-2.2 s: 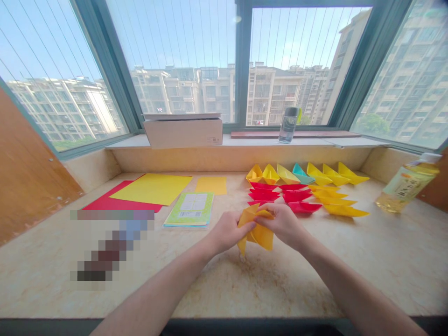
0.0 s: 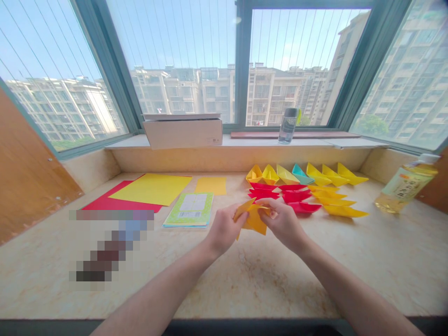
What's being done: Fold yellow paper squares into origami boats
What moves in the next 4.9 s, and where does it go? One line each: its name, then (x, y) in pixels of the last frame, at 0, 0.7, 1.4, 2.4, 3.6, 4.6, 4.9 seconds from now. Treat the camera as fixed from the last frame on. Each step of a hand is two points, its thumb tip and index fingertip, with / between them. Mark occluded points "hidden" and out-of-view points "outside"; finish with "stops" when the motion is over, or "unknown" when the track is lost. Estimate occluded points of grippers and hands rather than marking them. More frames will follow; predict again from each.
partly folded yellow origami paper: (253, 217) (252, 219) (252, 221) (252, 222) (252, 221) (252, 227) (253, 228)
left hand: (247, 214)/(249, 215) (249, 214)/(251, 215) (252, 215)/(250, 220) (247, 216)/(250, 219) (248, 218)/(250, 215) (253, 219)/(249, 228) (254, 218)/(250, 227)

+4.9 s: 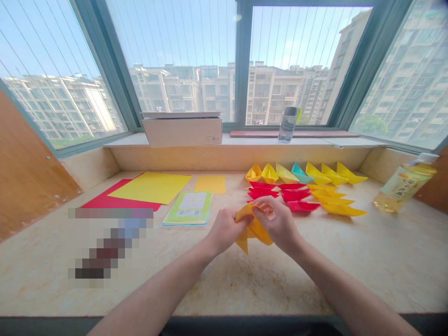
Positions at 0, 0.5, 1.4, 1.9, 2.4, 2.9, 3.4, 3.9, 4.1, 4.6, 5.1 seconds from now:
left hand: (253, 216)/(249, 226) (253, 211)/(252, 224) (252, 212)/(252, 211) (248, 205)/(250, 203) (248, 204)/(248, 201) (248, 204)/(247, 202) (246, 204)/(245, 199) (247, 205)/(247, 205) (247, 205)/(247, 205) (246, 205)/(248, 205) (249, 207)/(251, 221)
right hand: (255, 209)/(255, 207) (258, 204)/(252, 202) (252, 211)/(247, 199) (253, 213)/(245, 205) stops

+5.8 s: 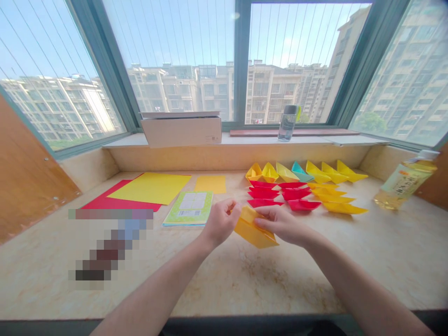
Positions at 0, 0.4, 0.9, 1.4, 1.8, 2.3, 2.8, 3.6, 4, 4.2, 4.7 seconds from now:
partly folded yellow origami paper: (254, 229) (255, 228) (256, 221) (250, 207) (256, 209) (254, 205) (253, 203) (256, 205) stops
left hand: (242, 204)/(243, 214) (254, 220)/(253, 208) (256, 217)/(252, 211) (249, 204)/(243, 201) (256, 214)/(256, 214) (251, 207)/(253, 209) (250, 205)/(250, 208) (256, 212)/(254, 213) stops
right hand: (253, 223)/(250, 226) (253, 222)/(245, 211) (256, 215)/(251, 201) (260, 207)/(257, 190) (267, 204)/(262, 195) (270, 197)/(262, 194) (272, 195)/(261, 191) (273, 193)/(265, 193) stops

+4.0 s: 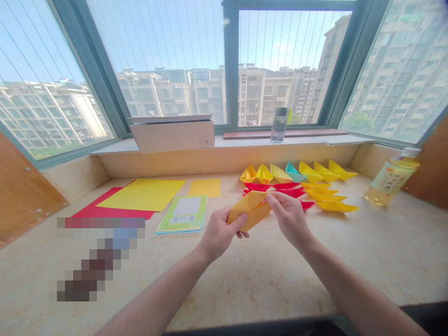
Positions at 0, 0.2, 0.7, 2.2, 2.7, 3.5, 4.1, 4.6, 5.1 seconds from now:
partly folded yellow origami paper: (250, 209) (250, 209) (250, 210) (247, 210) (247, 212) (243, 217) (241, 214) (238, 214) (245, 205)
left hand: (249, 216)/(248, 216) (248, 216)/(248, 216) (249, 216)/(248, 218) (237, 206)/(236, 208) (234, 206)/(235, 214) (236, 206)/(234, 221) (227, 204)/(229, 216) (229, 204)/(230, 211) (236, 209)/(237, 205)
right hand: (267, 195)/(258, 196) (267, 196)/(259, 196) (267, 194)/(259, 197) (258, 203)/(254, 207) (256, 206)/(253, 210) (253, 211)/(251, 210) (255, 212)/(250, 214) (254, 202)/(246, 206) (249, 209)/(247, 211)

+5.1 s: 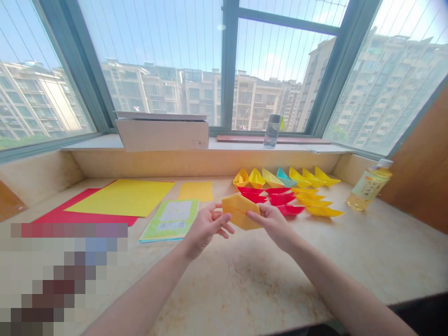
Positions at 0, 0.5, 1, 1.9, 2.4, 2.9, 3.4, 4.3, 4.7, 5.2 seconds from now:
partly folded yellow origami paper: (242, 211) (237, 219) (233, 218) (246, 221) (243, 217) (241, 213) (241, 214) (236, 220) (238, 222) (241, 223)
left hand: (234, 215)/(233, 210) (240, 221)/(238, 216) (240, 221)/(242, 214) (235, 217)/(242, 214) (236, 215)/(234, 217) (236, 214)/(234, 216) (237, 214)/(241, 217) (232, 214)/(242, 227) (239, 218)/(242, 220) (237, 218)/(242, 223)
right hand: (246, 215)/(243, 217) (243, 224)/(236, 207) (238, 231)/(235, 205) (243, 226)/(237, 231) (257, 212)/(236, 220) (247, 219)/(248, 227) (247, 219)/(241, 220) (247, 230)/(233, 221) (253, 231)/(238, 224) (259, 230)/(248, 226)

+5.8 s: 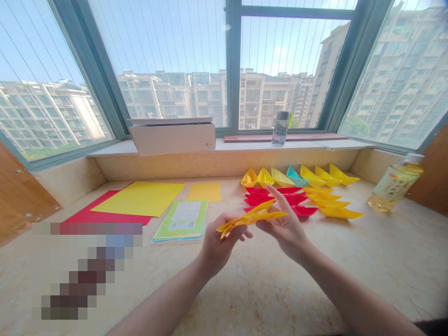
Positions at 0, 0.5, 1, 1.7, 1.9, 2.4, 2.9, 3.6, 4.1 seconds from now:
partly folded yellow origami paper: (252, 217) (255, 216) (256, 217) (255, 220) (257, 221) (254, 216) (253, 217) (255, 221) (252, 235)
left hand: (244, 225)/(243, 224) (248, 229)/(250, 231) (246, 228)/(252, 225) (250, 232)/(252, 236) (250, 233)/(252, 236) (248, 229)/(249, 230) (247, 231)/(249, 224) (249, 235)/(243, 240) (253, 236)/(254, 238)
right hand: (259, 222)/(264, 187) (259, 221)/(259, 214) (261, 220)/(258, 218) (253, 226)/(251, 225) (252, 231)/(251, 228) (254, 230)/(261, 206) (252, 231)/(251, 223) (250, 233)/(249, 237) (255, 226)/(261, 212)

